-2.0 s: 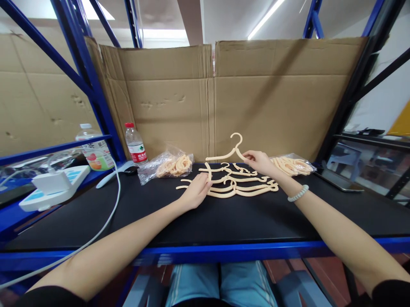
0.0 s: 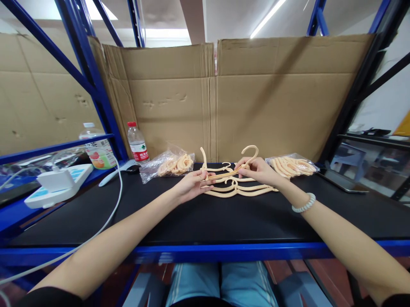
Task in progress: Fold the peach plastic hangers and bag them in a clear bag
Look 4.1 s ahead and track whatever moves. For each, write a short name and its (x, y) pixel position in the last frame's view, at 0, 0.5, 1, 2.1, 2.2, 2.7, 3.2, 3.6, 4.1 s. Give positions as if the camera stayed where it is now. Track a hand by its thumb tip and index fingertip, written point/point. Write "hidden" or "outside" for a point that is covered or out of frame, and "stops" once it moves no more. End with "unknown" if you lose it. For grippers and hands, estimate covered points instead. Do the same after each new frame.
peach plastic hanger: (242, 167) (241, 168) (240, 169) (246, 160) (246, 160) (235, 191) (236, 190) (237, 194) (237, 194)
peach hanger end piece: (204, 162) (206, 164) (206, 164) (196, 162) (196, 162) (184, 187) (182, 191) (186, 193) (186, 193)
left hand: (210, 173)/(212, 175) (211, 175)/(210, 176) (211, 178)/(207, 178) (206, 170)/(205, 176) (212, 178)/(207, 186) (216, 199)/(217, 198) (216, 198)/(217, 198) (225, 210)/(229, 209) (233, 227)/(239, 228)
right hand: (238, 171)/(236, 171) (237, 172)/(236, 172) (236, 174)/(235, 173) (241, 159)/(241, 161) (241, 158)/(243, 161) (233, 190)/(234, 182) (237, 182)/(234, 176) (223, 188)/(220, 187) (216, 203)/(223, 210)

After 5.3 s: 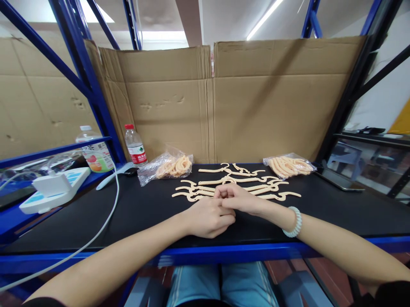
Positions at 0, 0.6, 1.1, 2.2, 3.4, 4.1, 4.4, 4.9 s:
peach plastic hanger: (229, 178) (229, 178) (229, 178) (229, 178) (231, 169) (230, 167) (228, 169) (228, 165)
peach hanger end piece: (243, 171) (243, 171) hidden (210, 164) (202, 161) (195, 166) (191, 167) (191, 168)
left hand: (227, 223)/(229, 224) (212, 178)/(215, 174) (209, 178)/(211, 179) (212, 169)/(211, 174) (205, 163)/(208, 168) (202, 165)/(199, 172) (209, 177)/(202, 172) (207, 171)/(200, 170)
right hand: (223, 207)/(219, 206) (241, 161)/(233, 161) (236, 167)/(232, 168) (231, 174)/(226, 172) (234, 171)/(231, 167) (233, 171)/(229, 173) (233, 176)/(227, 179) (232, 173)/(230, 165)

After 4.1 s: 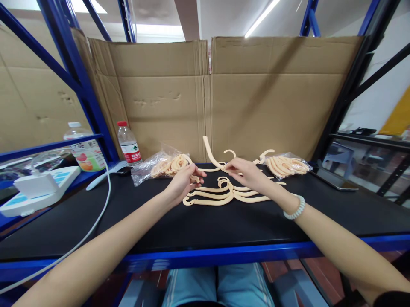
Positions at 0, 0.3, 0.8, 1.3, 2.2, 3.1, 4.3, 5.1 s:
peach plastic hanger: (227, 167) (226, 169) (226, 165) (235, 165) (244, 162) stops
peach hanger end piece: (191, 165) (187, 166) (187, 168) (189, 168) (184, 164) (195, 163) (192, 161) (180, 167)
left hand: (198, 165)/(196, 171) (206, 177)/(198, 171) (204, 171)/(196, 169) (207, 179)/(201, 174) (205, 171)/(200, 169) (203, 173)/(200, 175) (202, 172)/(199, 174) (203, 169)/(196, 171)
right hand: (230, 171)/(227, 173) (230, 176)/(224, 179) (229, 172)/(227, 165) (228, 169)/(227, 173) (238, 163)/(239, 168) (238, 168)/(239, 170) (236, 170)/(236, 171) (236, 166)/(237, 166)

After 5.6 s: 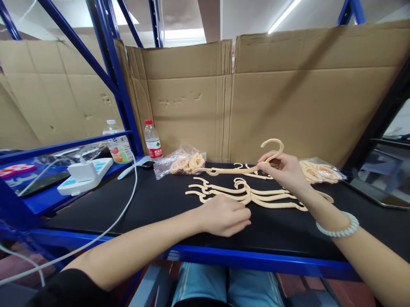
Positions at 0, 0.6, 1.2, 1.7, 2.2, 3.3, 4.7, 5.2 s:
peach plastic hanger: (250, 198) (250, 198) (247, 198) (243, 188) stops
peach plastic hanger: (265, 163) (251, 198) (248, 203) (243, 193) stops
peach plastic hanger: (249, 189) (249, 189) (246, 189) (243, 181) stops
peach plastic hanger: (250, 194) (250, 194) (247, 193) (243, 185) stops
peach hanger end piece: (197, 195) (197, 195) (199, 188) (197, 181) (199, 181) (196, 184) stops
peach hanger end piece: (208, 171) (200, 185) (194, 194) (195, 185) (196, 185) (193, 187) stops
peach hanger end piece: hidden (253, 169) (253, 169) (253, 169) (253, 169) (249, 170) (226, 159) (219, 164)
left hand: (249, 223)/(241, 224) (250, 231)/(247, 232) (236, 206)/(236, 192) (233, 195)/(233, 184) (231, 194)/(232, 183) (229, 194)/(234, 183) (227, 172)/(223, 165) (227, 173)/(221, 173)
right hand: (258, 165)/(261, 164) (247, 200)/(246, 188) (241, 205)/(243, 183) (236, 193)/(240, 175) (237, 193)/(239, 174) (247, 171)/(239, 167) (227, 164)/(226, 159) (219, 161)/(222, 164)

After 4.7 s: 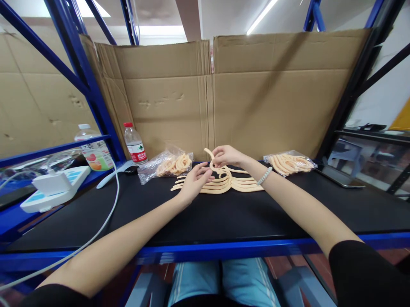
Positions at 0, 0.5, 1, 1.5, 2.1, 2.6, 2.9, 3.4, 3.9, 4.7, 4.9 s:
peach plastic hanger: (226, 168) (226, 168) (226, 168) (226, 167) (225, 153) (230, 168) (231, 168) (232, 170) (233, 170) (241, 172) (241, 172)
peach hanger end piece: (211, 159) (205, 163) (202, 165) (202, 164) (195, 159) (201, 154) (199, 159) (198, 156) (198, 154) (210, 164) (204, 160)
left hand: (212, 171)/(209, 164) (212, 171)/(207, 173) (209, 168)/(206, 173) (211, 174)/(206, 171) (207, 168)/(206, 168) (206, 166)/(205, 169) (204, 167)/(201, 162) (200, 161)/(197, 167) (205, 165)/(202, 168) (217, 178)/(215, 181) (212, 171)/(211, 175)
right hand: (213, 163)/(211, 158) (205, 161)/(207, 164) (234, 168)/(233, 169) (233, 169)/(233, 170) (236, 162)/(229, 156) (231, 172)/(234, 176) (232, 172)/(233, 175) (231, 172)/(233, 180) (230, 174)/(234, 180) (229, 178)/(233, 177) (230, 180)/(230, 178)

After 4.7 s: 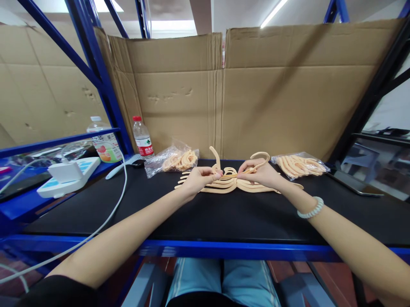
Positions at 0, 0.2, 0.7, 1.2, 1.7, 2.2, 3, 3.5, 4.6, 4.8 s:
peach plastic hanger: (250, 171) (250, 170) (255, 167) (255, 166) (255, 167) (254, 170) (254, 168) (254, 170) (253, 162) (253, 157)
peach hanger end piece: (217, 160) (210, 156) (208, 156) (203, 155) (204, 155) (206, 159) (208, 159) (210, 161) (192, 163) (196, 170)
left hand: (223, 176)/(220, 178) (219, 168)/(216, 172) (218, 169)/(216, 169) (215, 166)/(214, 167) (215, 167)/(215, 169) (215, 175)/(214, 174) (213, 173)/(213, 173) (212, 175)/(214, 174) (212, 169)/(211, 167) (215, 171)/(210, 169)
right hand: (236, 177)/(240, 176) (236, 178)/(236, 176) (239, 174)/(238, 173) (239, 173)/(237, 171) (238, 173)/(237, 171) (236, 177)/(235, 175) (237, 175)/(236, 174) (237, 177)/(235, 176) (238, 165)/(243, 166) (243, 160)/(247, 163)

